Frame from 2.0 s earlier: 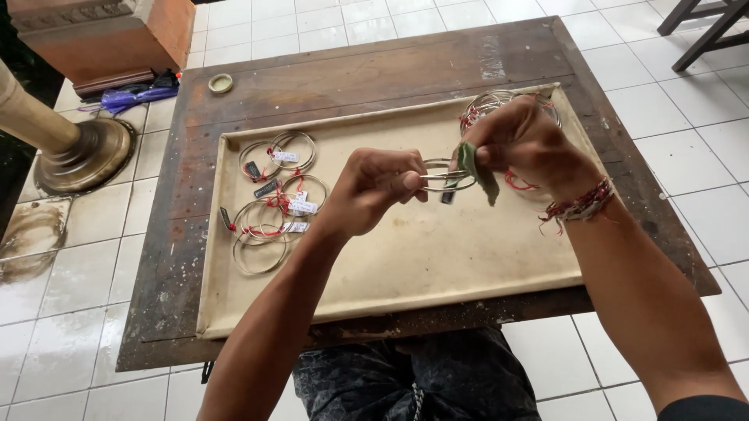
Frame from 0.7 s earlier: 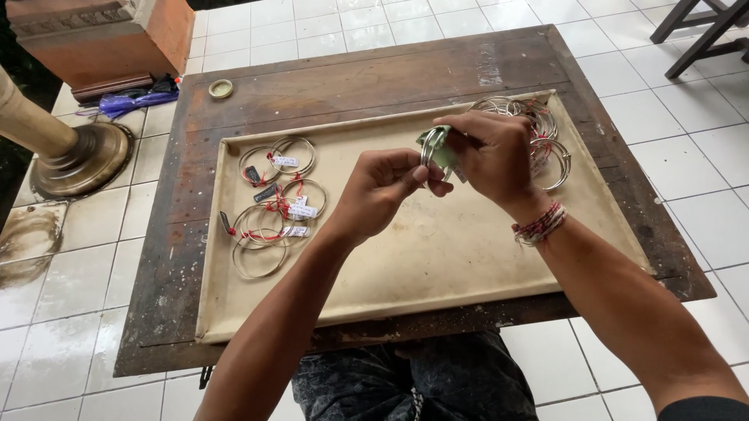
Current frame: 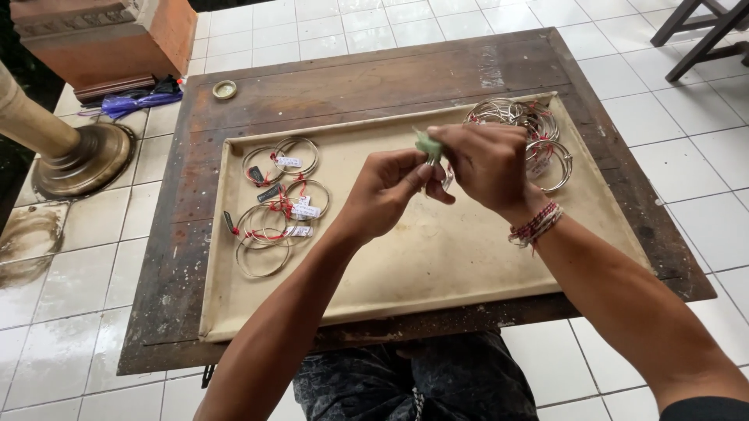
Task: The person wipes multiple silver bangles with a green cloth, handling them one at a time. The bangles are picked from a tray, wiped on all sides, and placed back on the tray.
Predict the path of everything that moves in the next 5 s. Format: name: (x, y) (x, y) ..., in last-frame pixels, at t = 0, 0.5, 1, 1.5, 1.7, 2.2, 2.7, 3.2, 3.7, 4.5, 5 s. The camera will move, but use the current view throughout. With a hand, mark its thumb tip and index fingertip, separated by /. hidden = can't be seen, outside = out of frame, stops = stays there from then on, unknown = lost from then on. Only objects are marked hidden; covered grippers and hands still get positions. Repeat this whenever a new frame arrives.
silver bangles tied with red string: (438, 170) (437, 149) (431, 174) (432, 157) (434, 161) (437, 156) (430, 160) (422, 175) (434, 147) (426, 173) (434, 156)
left hand: (437, 169)/(449, 181) (438, 165)/(447, 169) (436, 161)/(446, 181) (440, 166)/(449, 172) (441, 168)/(448, 180) (451, 183)/(453, 174) (434, 167)/(443, 189) (431, 166)/(435, 188) (440, 170)/(448, 165) (437, 173)/(442, 175) (447, 181)/(446, 163)
right hand: (436, 136)/(429, 137) (448, 124)/(437, 118) (427, 142)/(419, 145) (439, 132)/(430, 126) (438, 133)/(432, 131) (442, 126)/(435, 121) (433, 133)/(426, 132) (421, 155)/(416, 153) (441, 121)/(439, 117) (417, 154)/(414, 147) (442, 125)/(441, 126)

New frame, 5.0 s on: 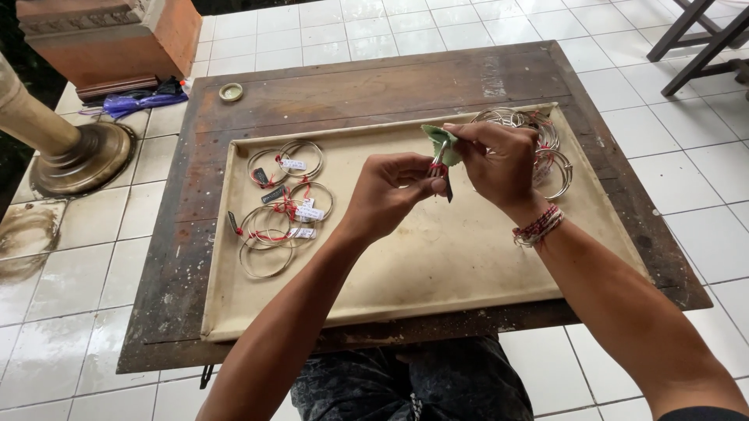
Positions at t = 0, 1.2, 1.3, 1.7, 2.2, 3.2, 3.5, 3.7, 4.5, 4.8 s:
silver bangles tied with red string: (439, 161) (439, 182) (440, 181) (442, 180) (438, 174) (420, 172) (423, 161) (424, 159) (407, 161) (414, 161)
green polishing cloth: (441, 143) (468, 190) (472, 186) (472, 186) (467, 182) (440, 192) (436, 189) (432, 189) (414, 192) (413, 197)
left hand: (450, 186)/(450, 168) (430, 180)/(436, 175) (434, 184)/(438, 177) (430, 173)/(437, 178) (444, 188)/(431, 150) (405, 155)/(394, 171) (409, 161)/(404, 179) (412, 169)/(411, 184) (402, 156)/(400, 172) (414, 167)/(411, 181)
right hand: (447, 132)/(446, 132) (468, 188)/(460, 191) (470, 188)/(464, 190) (463, 189)/(461, 183) (456, 182)/(457, 173) (446, 191)/(439, 190) (442, 194)/(439, 188) (431, 196)/(430, 188) (417, 195)/(416, 191) (414, 202)/(419, 201)

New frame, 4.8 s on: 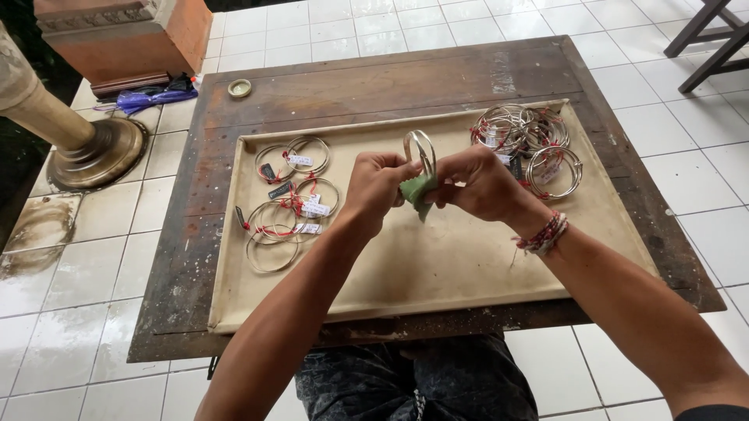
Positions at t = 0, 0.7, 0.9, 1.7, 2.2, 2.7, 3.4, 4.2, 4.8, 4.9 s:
silver bangles tied with red string: (419, 157) (401, 154) (401, 155) (405, 154) (408, 152) (403, 158) (413, 180) (404, 164) (401, 172) (399, 172)
green polishing cloth: (418, 193) (403, 183) (407, 181) (409, 187) (408, 187) (404, 188) (427, 188) (407, 199) (405, 208) (402, 207)
left hand: (419, 164)/(416, 177) (395, 146)/(399, 156) (391, 137)/(391, 151) (405, 155)/(409, 168) (419, 158)/(413, 171) (395, 144)/(389, 157) (407, 155)/(410, 162) (404, 158)/(408, 167) (432, 162)/(415, 182) (429, 165)/(410, 184)
right hand: (419, 198)/(423, 197) (410, 180)/(410, 185) (414, 174)/(412, 182) (412, 192)/(411, 186) (409, 187)/(411, 193) (407, 178)/(404, 187) (425, 162)/(422, 179) (409, 201)/(408, 196) (406, 204)/(409, 213) (407, 200)/(407, 212)

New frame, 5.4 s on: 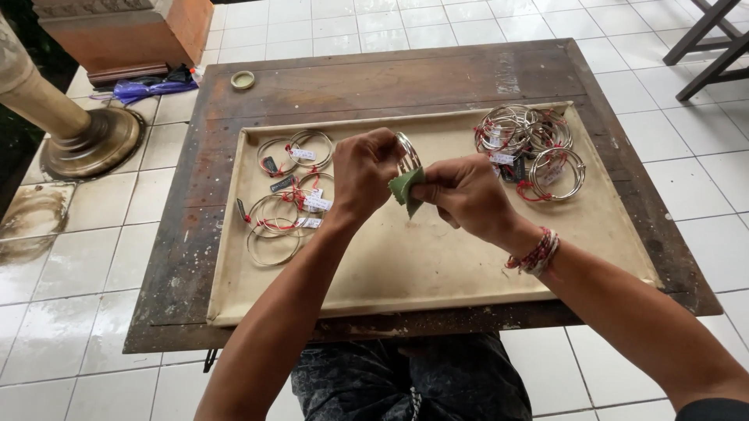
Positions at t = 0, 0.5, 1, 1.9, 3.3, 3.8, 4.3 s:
silver bangles tied with red string: (407, 156) (420, 191) (408, 156) (411, 149) (404, 158) (413, 154) (434, 188)
green polishing cloth: (407, 189) (433, 191) (413, 192) (416, 181) (413, 194) (418, 184) (448, 176)
left hand: (399, 148)/(402, 158) (418, 156)/(418, 163) (398, 145)/(400, 154) (401, 136)/(397, 152) (432, 155)/(418, 175) (401, 139)/(396, 156) (421, 169)/(424, 174)
right hand: (411, 186)/(412, 193) (430, 166)/(432, 186) (411, 190)/(414, 191) (422, 179)/(422, 188) (411, 190)/(414, 199) (420, 174)/(421, 186) (436, 156)/(435, 168)

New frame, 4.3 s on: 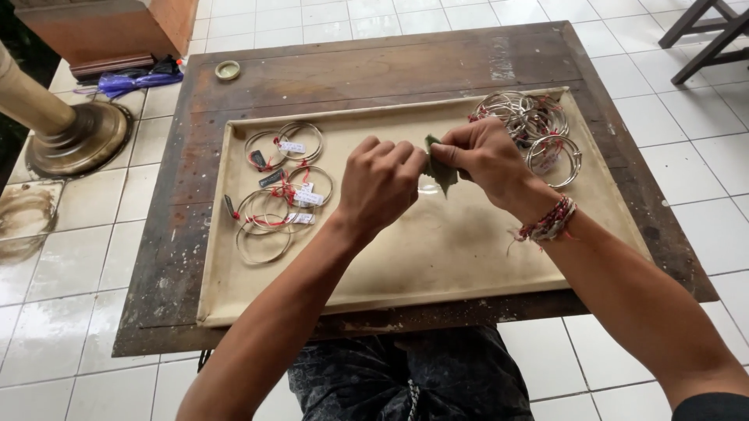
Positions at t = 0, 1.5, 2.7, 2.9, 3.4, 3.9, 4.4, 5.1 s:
silver bangles tied with red string: (426, 180) (439, 153) (435, 156) (439, 156) (439, 164) (434, 151) (439, 172) (440, 169)
green polishing cloth: (440, 167) (452, 132) (442, 135) (441, 138) (438, 143) (443, 139) (452, 182) (448, 186)
left hand: (413, 161)/(415, 166) (428, 145)/(434, 149) (439, 170)/(438, 164) (440, 167)/(438, 160) (444, 159)/(447, 163) (433, 159)/(437, 168) (437, 183)/(443, 188) (430, 166)/(440, 173)
right hand: (427, 147)/(427, 159) (449, 130)/(445, 131) (449, 128)/(444, 128) (449, 126)/(446, 127) (444, 132)/(440, 133) (464, 122)/(446, 125) (445, 179)/(439, 179) (450, 182)/(444, 191)

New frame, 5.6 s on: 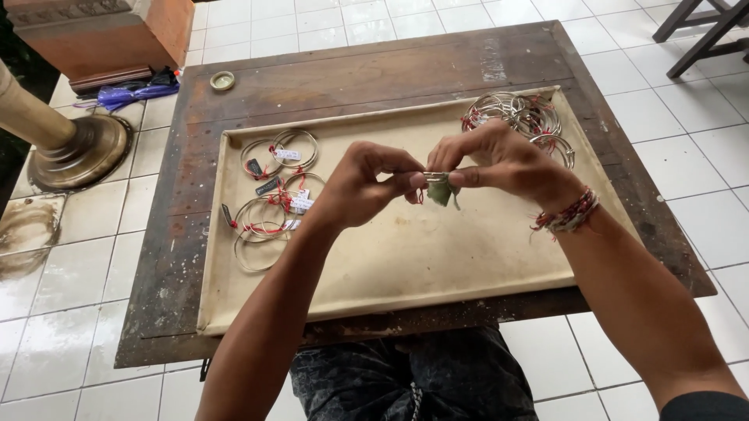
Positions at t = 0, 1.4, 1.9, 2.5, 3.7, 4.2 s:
green polishing cloth: (441, 191) (445, 187) (448, 183) (460, 177) (454, 181) (447, 190)
right hand: (440, 187)/(441, 198) (430, 183)/(428, 194) (435, 175)/(438, 191) (447, 162)/(450, 187) (441, 182)/(441, 194) (434, 190)/(434, 203)

